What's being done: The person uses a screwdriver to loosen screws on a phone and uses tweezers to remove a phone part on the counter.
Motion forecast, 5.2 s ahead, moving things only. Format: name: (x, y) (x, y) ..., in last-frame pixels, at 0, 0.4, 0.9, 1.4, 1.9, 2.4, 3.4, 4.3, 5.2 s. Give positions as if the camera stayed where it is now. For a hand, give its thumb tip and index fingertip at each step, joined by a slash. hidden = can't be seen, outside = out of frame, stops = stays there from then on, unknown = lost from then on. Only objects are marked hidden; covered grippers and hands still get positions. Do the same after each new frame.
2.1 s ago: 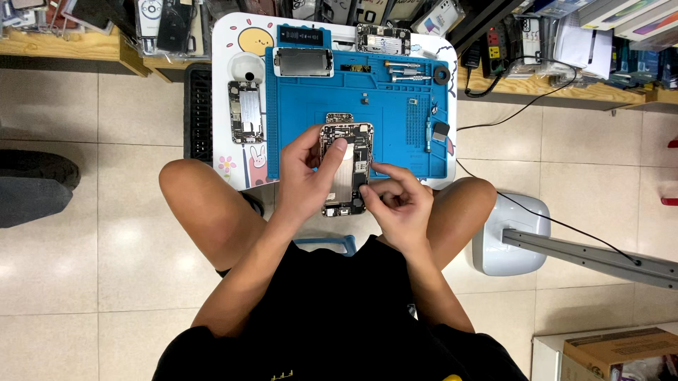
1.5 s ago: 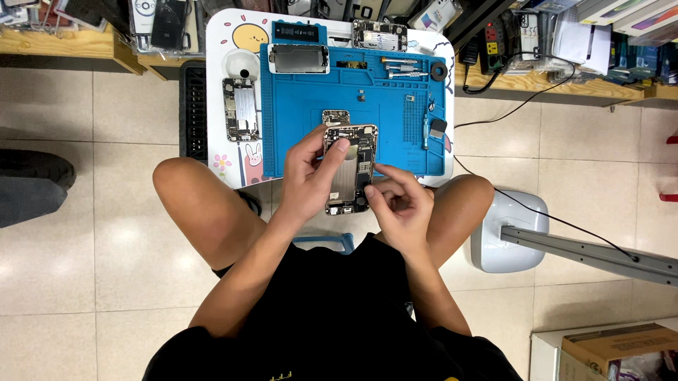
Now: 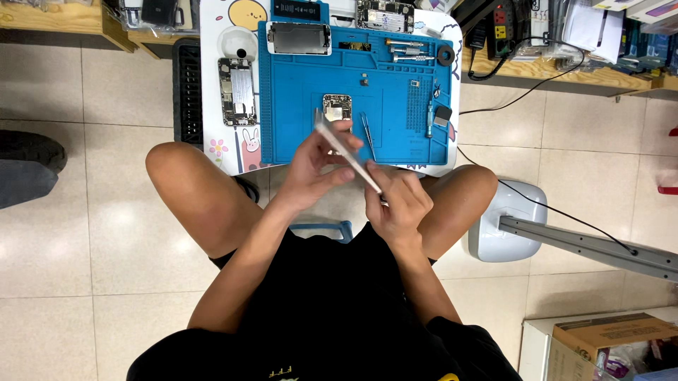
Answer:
rose-gold phone housing with pinkish interior: (349, 156) (354, 144) (348, 149) (220, 103) (231, 97) (235, 98) (216, 69) (228, 102) (233, 94)
phone housing with silver interior: (237, 91) (237, 91) (237, 91) (237, 91) (237, 91) (237, 91) (237, 91) (256, 97) hidden
left hand: (357, 174)/(353, 125) (346, 156)/(341, 148) (336, 155)/(336, 144) (209, 103)/(208, 94) (223, 93)/(215, 80) (226, 97)/(214, 85) (205, 70)/(198, 60) (249, 78)/(267, 93) (249, 84)/(230, 54)
right hand: (368, 172)/(366, 171) (369, 177)/(363, 192) (360, 177)/(360, 210) (435, 177)/(434, 178) (451, 180)/(452, 183) stops

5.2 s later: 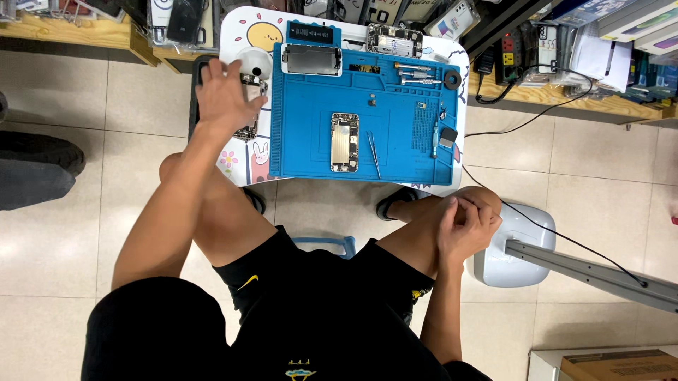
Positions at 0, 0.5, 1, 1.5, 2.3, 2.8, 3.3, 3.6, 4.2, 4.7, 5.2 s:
rose-gold phone housing with pinkish interior: (248, 106) (252, 104) (248, 117) (254, 109) (254, 115) (257, 112) (264, 112) (263, 109) (299, 102) (318, 112) (258, 97)
left hand: (264, 98)/(248, 69) (259, 124)/(242, 88) (226, 124)/(254, 104) (249, 120)/(267, 122) (230, 87)/(217, 63) (266, 131)/(236, 89) (286, 127)/(254, 89) (280, 128)/(255, 97) (268, 102)/(302, 72) (316, 130)/(316, 89) (256, 99)/(257, 86)

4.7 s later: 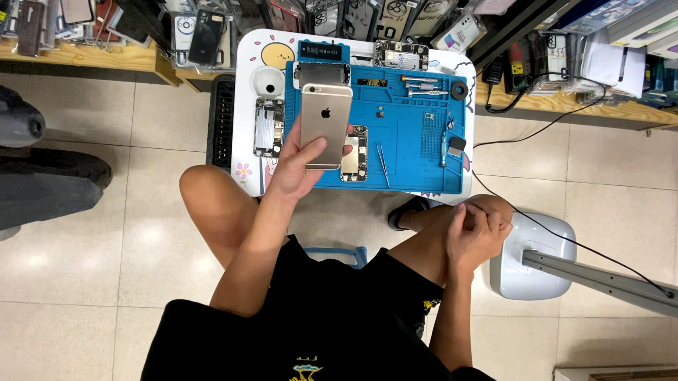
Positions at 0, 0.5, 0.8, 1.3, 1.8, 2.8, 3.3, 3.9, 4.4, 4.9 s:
rose-gold phone housing with pinkish interior: (324, 126) (269, 113) (266, 121) (271, 124) (269, 122) (271, 128) stops
teal screwdriver: (444, 148) (444, 148) (444, 148) (444, 148) (444, 148) (444, 148) (444, 148) (445, 145) (446, 143) (416, 134)
left hand: (322, 142)/(322, 104) (268, 115)/(268, 103) (277, 129)/(269, 113) (286, 132)/(269, 112) (284, 129)/(262, 108) (288, 145)/(258, 122) (324, 156)/(322, 146) (346, 139)/(347, 118) stops
right hand: (463, 204)/(466, 210) (463, 204)/(466, 209) (462, 204)/(465, 210) (463, 203)/(466, 210) (462, 203)/(466, 210) (464, 215)/(468, 222) (428, 195)/(432, 196) (377, 150)/(395, 150) (446, 137)/(455, 136) (421, 138)/(424, 138)

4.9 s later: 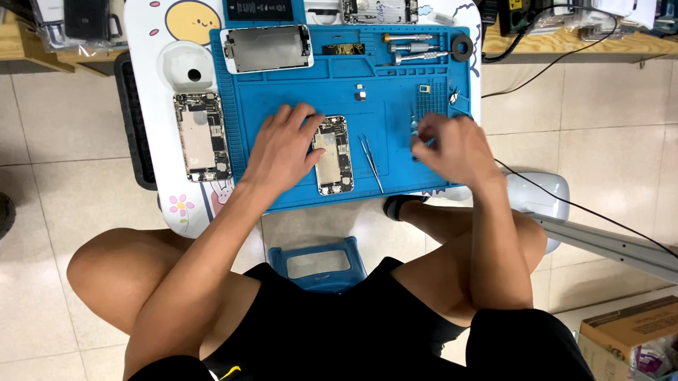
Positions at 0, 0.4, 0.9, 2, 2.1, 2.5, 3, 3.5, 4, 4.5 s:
open phone with pale gold interior: (333, 155) (330, 164) (336, 171) stops
teal screwdriver: (414, 132) (363, 109) (386, 107) (388, 151) (389, 156) (416, 152) (490, 109) (479, 108) (477, 112) (494, 93)
left hand: (320, 148)/(320, 120) (319, 156)/(319, 125) (327, 156)/(327, 133) (335, 154)/(345, 138) (335, 154)/(345, 139) (331, 153)/(327, 136) (335, 158)/(328, 136) stops
right hand: (420, 137)/(423, 134) (374, 116)/(360, 110) (382, 106)/(375, 103) (378, 153)/(381, 146) (377, 156)/(382, 153) (407, 156)/(422, 150) (481, 110)/(479, 101) (475, 104)/(480, 96) (480, 119)/(480, 101) (446, 86)/(433, 70)

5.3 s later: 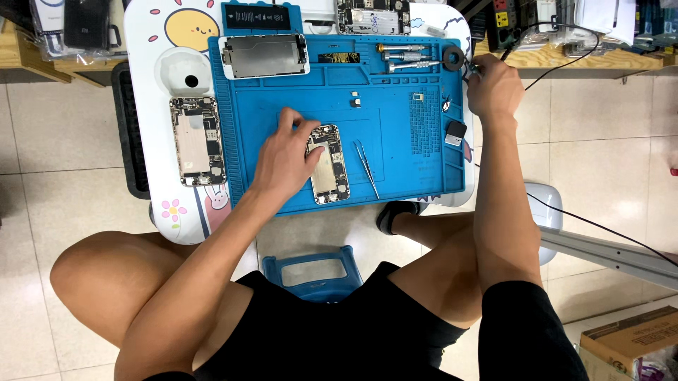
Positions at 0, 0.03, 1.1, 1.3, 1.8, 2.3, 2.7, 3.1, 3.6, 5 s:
teal screwdriver: (471, 68) (471, 67) (461, 70) (483, 84) (477, 68) (465, 81) (436, 100) stops
silver screwdriver: (413, 66) (413, 66) (413, 66) (413, 66) (413, 66) (413, 66) (413, 66) (413, 66) (411, 67) (385, 96)
right hand: (477, 79)/(474, 63) (476, 77)/(475, 64) (445, 71)/(444, 59) (417, 80)/(418, 59) (471, 79)/(468, 54) (463, 86)/(462, 76) (447, 78)/(451, 70) (442, 61)/(439, 53) (417, 78)/(419, 64) (380, 100)/(395, 92)

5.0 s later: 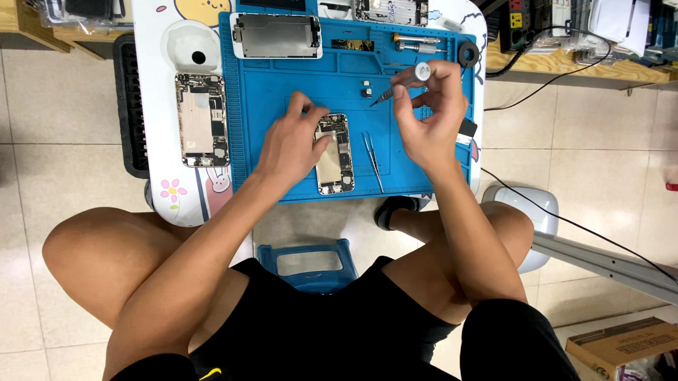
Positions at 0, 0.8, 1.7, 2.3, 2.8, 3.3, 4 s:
silver screwdriver: (403, 84) (353, 101) (346, 107) (339, 105) (350, 104) stops
left hand: (330, 137)/(325, 112) (326, 138)/(331, 120) (326, 137)/(331, 119) (326, 137)/(329, 121) (329, 140)/(331, 117) (340, 113)/(351, 110) (345, 118)/(348, 117)
right hand: (396, 88)/(412, 81) (354, 106)/(360, 84) (347, 111)/(348, 92) (338, 108)/(337, 93) (343, 104)/(359, 96) (337, 105)/(345, 101) (343, 100)/(345, 93)

